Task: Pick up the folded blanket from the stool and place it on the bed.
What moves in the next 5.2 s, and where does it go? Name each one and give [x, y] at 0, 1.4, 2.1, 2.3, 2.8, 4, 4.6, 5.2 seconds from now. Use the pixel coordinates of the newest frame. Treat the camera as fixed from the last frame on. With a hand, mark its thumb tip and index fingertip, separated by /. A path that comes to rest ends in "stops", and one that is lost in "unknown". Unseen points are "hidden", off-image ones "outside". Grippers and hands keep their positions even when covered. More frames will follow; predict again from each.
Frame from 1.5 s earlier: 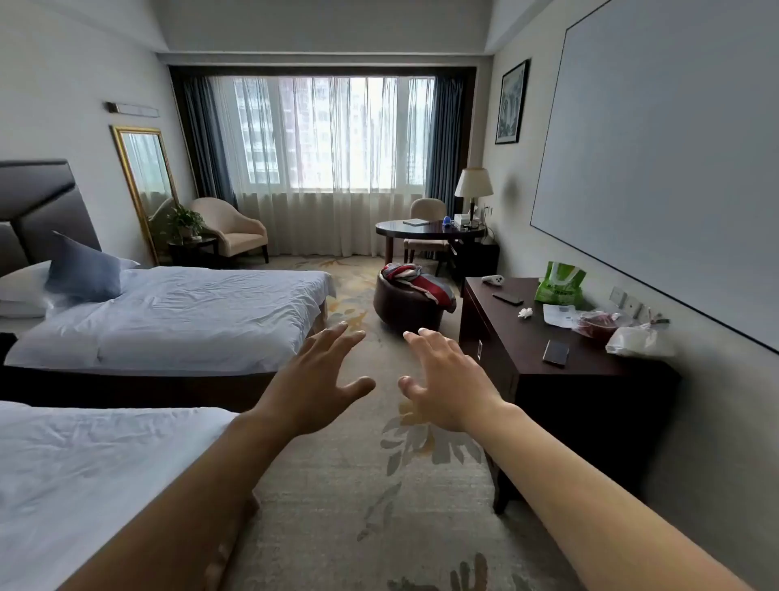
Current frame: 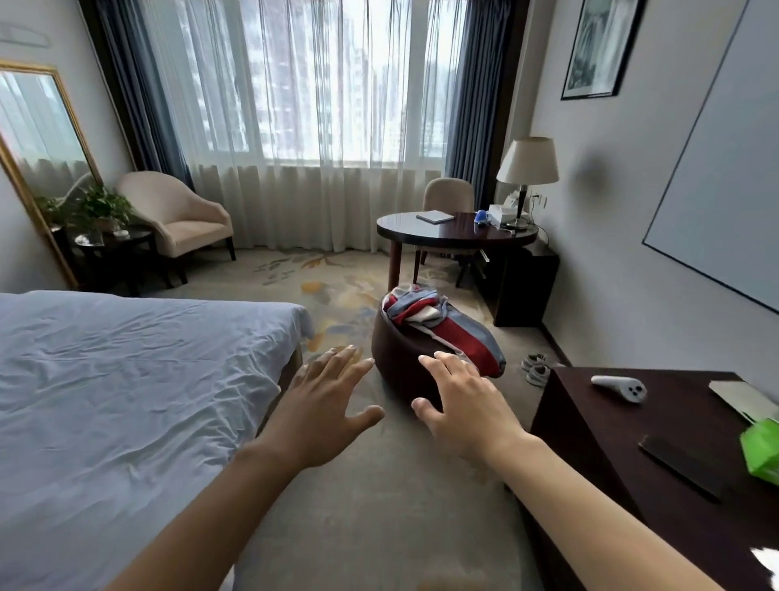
blue-gray, red and white striped blanket: [414, 307] [414, 307] [414, 307] [414, 307] [411, 298] [290, 231] [184, 258] [179, 319]
left hand: [380, 396]/[371, 344] [402, 248]/[404, 243] [416, 283]/[417, 280] [420, 293]/[419, 291] [415, 290]/[420, 291] [288, 229]/[284, 229] [181, 260]/[174, 261] [190, 330]/[181, 329]
right hand: [413, 387]/[422, 343] [415, 255]/[423, 253] [432, 294]/[442, 295] [429, 299]/[441, 300] [418, 292]/[423, 290] [289, 234]/[284, 228] [184, 262]/[173, 258] [192, 327]/[180, 321]

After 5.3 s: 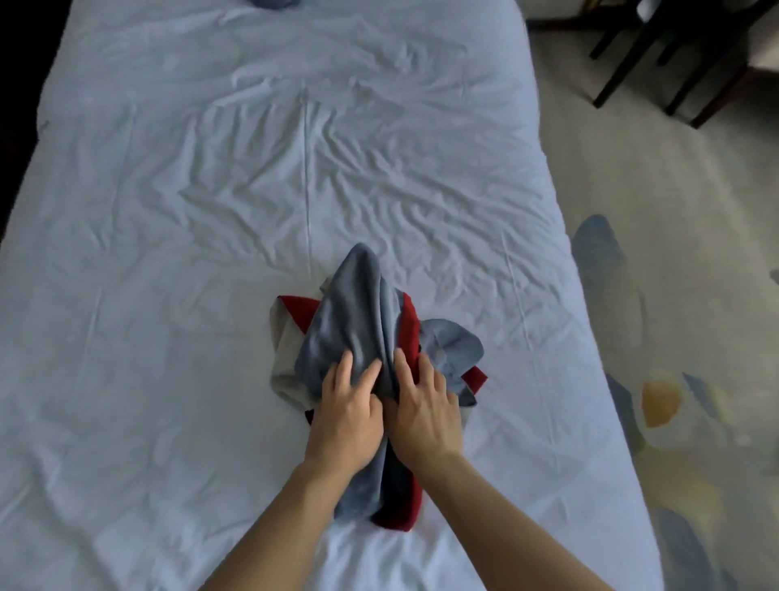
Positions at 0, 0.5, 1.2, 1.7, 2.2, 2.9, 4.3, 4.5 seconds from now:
blue-gray, red and white striped blanket: [369, 366] [368, 382] stops
left hand: [370, 392]/[375, 356] [690, 477]/[702, 405] unknown
right hand: [388, 391]/[404, 343] [720, 541]/outside unknown

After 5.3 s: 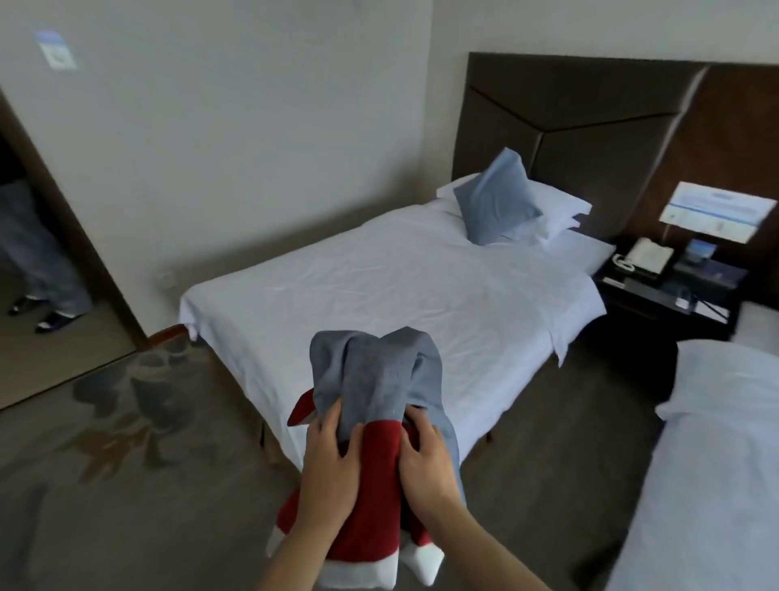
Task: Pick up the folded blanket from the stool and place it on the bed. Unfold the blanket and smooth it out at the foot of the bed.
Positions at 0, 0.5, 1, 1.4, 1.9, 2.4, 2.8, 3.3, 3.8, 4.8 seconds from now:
blue-gray, red and white striped blanket: [377, 433] [263, 298] [277, 248] [311, 242] [337, 266] [346, 298] [350, 301] [338, 276] [329, 263] [340, 275]
left hand: [356, 412]/[348, 387] [254, 287]/[253, 277] [273, 238]/[273, 234] [310, 236]/[316, 231] [337, 261]/[347, 257] [338, 290]/[344, 285] [321, 286]/[319, 288] [307, 262]/[306, 263] [306, 254]/[302, 255] [313, 264]/[306, 268]
right hand: [393, 416]/[389, 399] [276, 288]/[278, 282] [288, 243]/[289, 240] [316, 239]/[320, 237] [339, 264]/[345, 264] [346, 301]/[358, 297] [334, 274]/[341, 268] [307, 267]/[317, 267] [307, 252]/[315, 254] [327, 271]/[327, 272]

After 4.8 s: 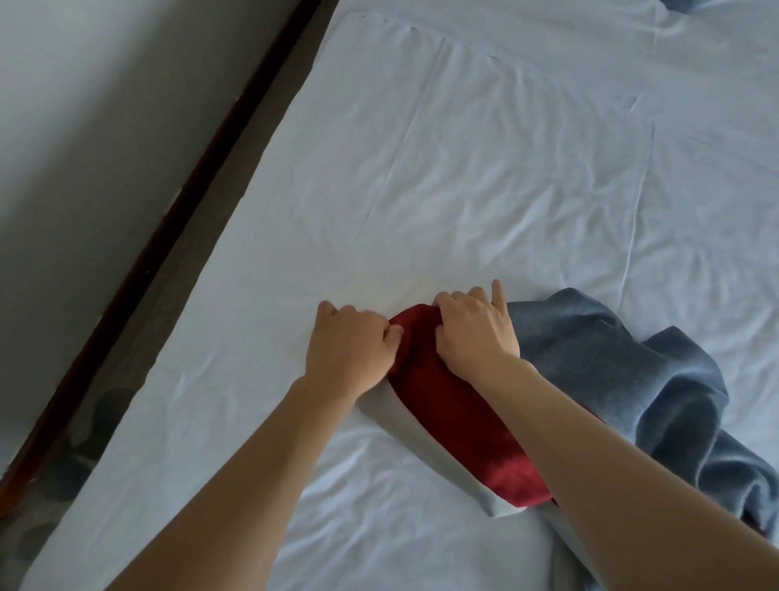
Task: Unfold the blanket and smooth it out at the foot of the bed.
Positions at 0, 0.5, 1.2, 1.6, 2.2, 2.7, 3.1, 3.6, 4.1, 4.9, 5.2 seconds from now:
blue-gray, red and white striped blanket: [590, 396] [594, 390] [568, 389] [569, 382] [556, 370] [557, 376] [558, 385] [568, 399] [548, 430] [544, 447] [538, 408]
left hand: [394, 319]/[379, 344] [378, 283]/[379, 289] [338, 317]/[342, 322] [342, 326]/[332, 328] [349, 286]/[333, 271] [389, 328]/[362, 342] [329, 283]/[332, 275] [366, 364]/[363, 375] [236, 347]/[247, 355] [405, 445]/[373, 407] [340, 337]/[343, 352]
right hand: [448, 320]/[439, 314] [446, 306]/[438, 305] [425, 316]/[414, 319] [393, 334]/[375, 291] [414, 273]/[409, 248] [429, 305]/[418, 251] [430, 332]/[420, 332] [445, 365]/[413, 345] [489, 320]/[485, 317] [376, 360]/[378, 372] [353, 311]/[350, 288]

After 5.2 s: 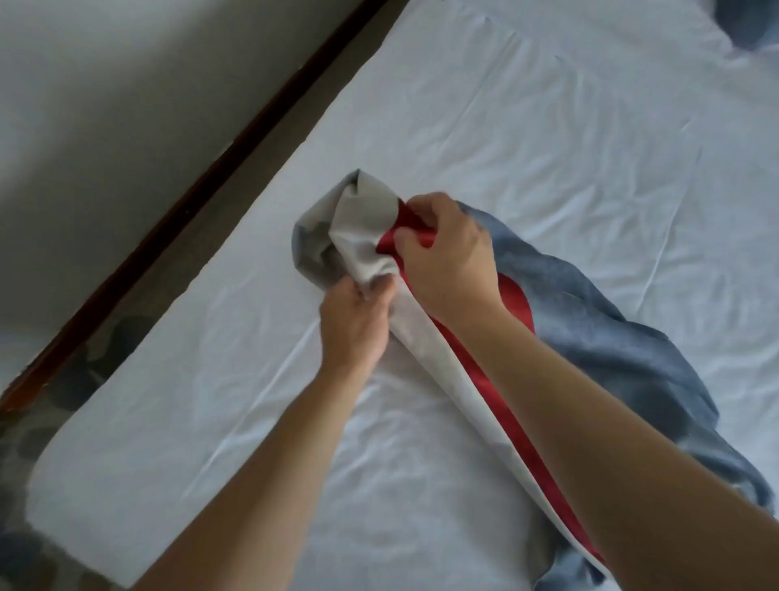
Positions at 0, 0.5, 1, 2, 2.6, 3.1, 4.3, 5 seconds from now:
blue-gray, red and white striped blanket: [560, 353] [533, 325] [555, 424] [601, 458] [496, 397] [391, 341] [320, 305] [348, 316]
left hand: [384, 266]/[383, 282] [358, 223]/[369, 257] [436, 321]/[405, 324] [488, 377]/[456, 367] [348, 229]/[331, 250] [244, 244]/[235, 260] [149, 258]/[149, 274] [285, 290]/[270, 267]
right hand: [406, 238]/[406, 219] [475, 343]/[471, 346] [595, 473]/[578, 446] [504, 391]/[493, 390] [422, 210]/[411, 198] [324, 235]/[322, 233] [222, 210]/[243, 194] [331, 247]/[356, 228]

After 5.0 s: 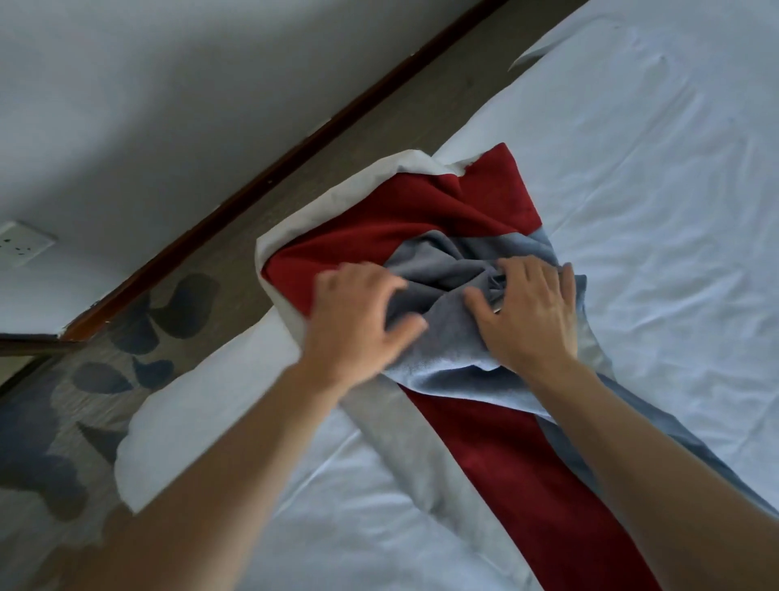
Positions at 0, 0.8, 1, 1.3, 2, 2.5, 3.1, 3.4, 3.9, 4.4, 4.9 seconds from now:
blue-gray, red and white striped blanket: [481, 372] [537, 449] [544, 445] [520, 435] [561, 454] [545, 438] [444, 383] [378, 364] [423, 391] [526, 448] [584, 485]
left hand: [425, 331]/[407, 298] [388, 347]/[390, 339] [461, 420]/[433, 383] [479, 427]/[474, 389] [547, 406]/[560, 366] [577, 315]/[547, 320] [374, 229]/[367, 241] [249, 262]/[240, 278] [392, 296]/[413, 282] [458, 293]/[464, 300] [659, 581]/[641, 548]
right hand: [473, 291]/[499, 274] [370, 447]/[368, 436] [454, 455]/[449, 422] [545, 419]/[556, 368] [614, 473]/[615, 460] [599, 388]/[607, 379] [496, 286]/[485, 276] [430, 205]/[431, 182] [421, 285]/[422, 297] [569, 437]/[577, 430] [669, 559]/[697, 526]

